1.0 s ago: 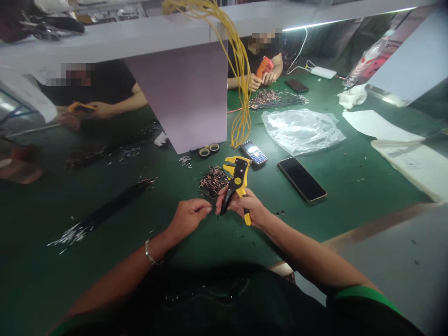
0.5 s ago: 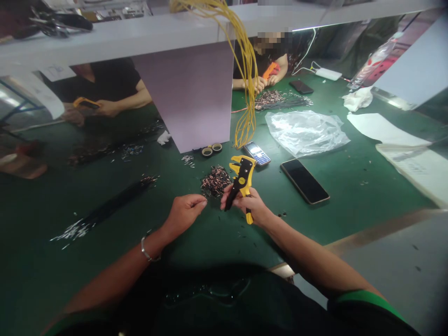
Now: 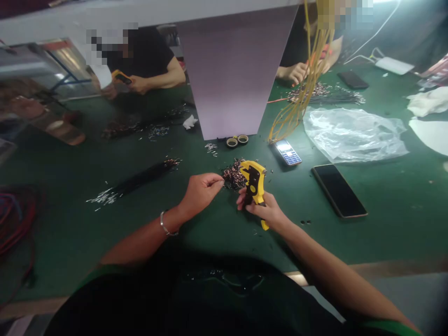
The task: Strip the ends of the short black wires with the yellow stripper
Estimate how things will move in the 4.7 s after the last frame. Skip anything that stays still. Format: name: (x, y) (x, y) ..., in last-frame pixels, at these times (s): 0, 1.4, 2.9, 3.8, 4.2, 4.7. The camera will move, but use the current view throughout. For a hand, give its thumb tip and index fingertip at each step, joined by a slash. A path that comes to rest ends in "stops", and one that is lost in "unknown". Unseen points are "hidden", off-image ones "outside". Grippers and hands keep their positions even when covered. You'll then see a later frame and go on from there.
yellow and black wire stripper: (255, 184) (252, 185) (252, 183) (242, 193) stops
small bunch of short black wires: (224, 181) (227, 178) (230, 186) (230, 190) stops
left hand: (221, 182)/(225, 185) (222, 179)/(229, 183) (226, 188)/(231, 192) (236, 196)/(240, 198) (238, 196)/(241, 200) (233, 196)/(234, 205)

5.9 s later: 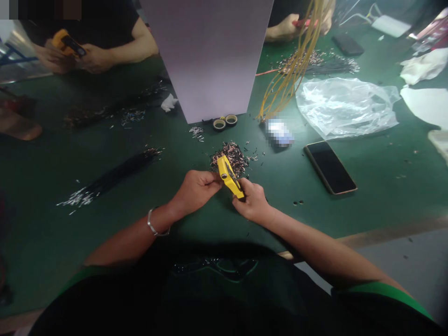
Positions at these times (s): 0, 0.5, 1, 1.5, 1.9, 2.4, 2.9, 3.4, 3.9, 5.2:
yellow and black wire stripper: (229, 177) (237, 173) (245, 174) (244, 178) (243, 180) (243, 180) (241, 181) (237, 181) (234, 180) (242, 172)
small bunch of short black wires: (219, 180) (224, 174) (215, 166) (216, 168) (217, 169) (216, 169) (215, 169) (212, 166) (211, 164) (211, 157)
left hand: (221, 183)/(219, 194) (220, 177)/(224, 177) (212, 168)/(215, 169) (212, 169)/(216, 170) (214, 170)/(218, 171) (214, 172)/(218, 171) (213, 171)/(218, 171) (211, 168)/(217, 169) (209, 163)/(213, 165) (205, 158)/(210, 160)
right hand: (236, 197)/(237, 194) (237, 193)/(238, 191) (247, 202)/(235, 186) (249, 205)/(234, 191) (249, 206)/(233, 193) (248, 207)/(233, 194) (246, 206)/(234, 197) (238, 205)/(235, 198) (237, 204)/(233, 198) (238, 196)/(238, 189)

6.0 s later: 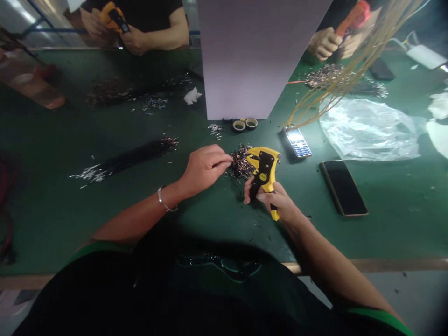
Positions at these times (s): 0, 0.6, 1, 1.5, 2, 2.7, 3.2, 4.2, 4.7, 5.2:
yellow and black wire stripper: (264, 172) (267, 173) (263, 177) (258, 176) (259, 171) (258, 170) (246, 176) (243, 176) stops
small bunch of short black wires: (232, 161) (231, 159) (228, 162) (234, 171) (237, 171) (244, 175) (235, 173) (233, 177) stops
left hand: (230, 160)/(234, 164) (226, 157)/(231, 162) (223, 160)/(226, 167) (228, 171)/(231, 178) (231, 170)/(232, 178) (239, 175)/(239, 185) (237, 176)/(244, 177) (236, 181)/(240, 185) (238, 182)/(238, 189) (235, 181)/(230, 192)
right hand: (258, 198)/(250, 185) (260, 199)/(251, 183) (253, 202)/(248, 189) (248, 199)/(245, 185) (249, 197)/(244, 184) (250, 196)/(245, 186) (241, 199)/(241, 191) (244, 195)/(246, 190) stops

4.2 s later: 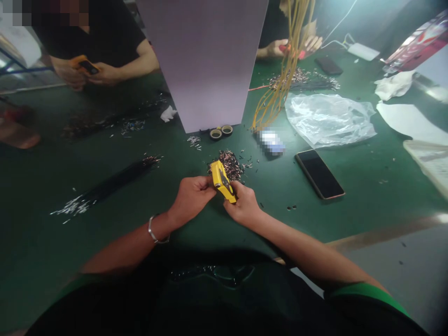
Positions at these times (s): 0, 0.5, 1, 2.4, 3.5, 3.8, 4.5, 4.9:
yellow and black wire stripper: (223, 182) (222, 183) (221, 183) (240, 170) (238, 182) (237, 182) (234, 183) (231, 181)
small bunch of short black wires: (212, 185) (211, 185) (210, 187) (209, 170) (212, 171) (212, 171) (210, 170) (207, 168)
left hand: (216, 188)/(221, 191) (217, 188)/(218, 195) (214, 188)/(210, 200) (209, 173)/(212, 177) (211, 172)/(213, 175) (210, 172)/(213, 174) (209, 172)/(212, 173) (206, 169)/(210, 171)
right hand: (228, 200)/(228, 195) (226, 199)/(228, 195) (226, 200)/(228, 196) (236, 189)/(234, 183) (239, 206)/(229, 196) (238, 206)/(228, 197) (235, 205)/(228, 198) (233, 202)/(227, 197)

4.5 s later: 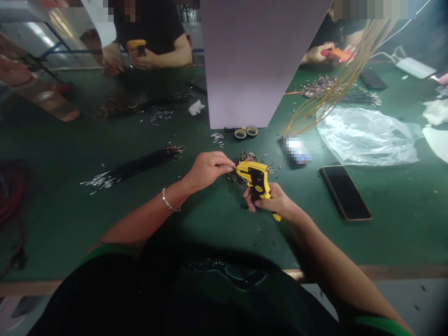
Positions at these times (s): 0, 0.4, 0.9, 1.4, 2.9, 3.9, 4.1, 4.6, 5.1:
yellow and black wire stripper: (257, 184) (253, 182) (247, 179) (247, 176) (269, 174) (263, 175) (263, 176) (261, 176) (257, 176)
small bunch of short black wires: (234, 167) (233, 164) (230, 160) (229, 158) (228, 156) (243, 165) (243, 163) (244, 168) (242, 167)
left hand: (234, 168)/(236, 170) (232, 165)/(234, 168) (228, 161)/(231, 162) (227, 158)/(229, 159) (225, 157)/(230, 159) (238, 164)/(239, 172) (238, 163)/(239, 171) (240, 167)/(240, 175) (239, 169)/(239, 177)
right hand: (255, 206)/(248, 198) (252, 203)/(246, 197) (247, 199)/(245, 195) (248, 198)/(245, 192) (260, 199)/(255, 190) (254, 200)/(249, 189) (253, 201)/(248, 189) (251, 201)/(247, 190) (250, 202)/(248, 194)

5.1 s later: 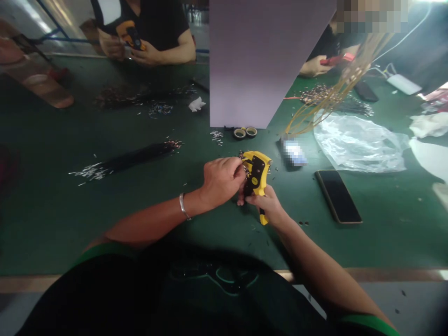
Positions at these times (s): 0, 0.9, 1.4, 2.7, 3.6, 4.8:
left hand: (239, 166)/(239, 174) (238, 164)/(240, 170) (240, 167)/(241, 172) (238, 165)/(240, 168) (240, 167)/(246, 166) (238, 166)/(242, 169)

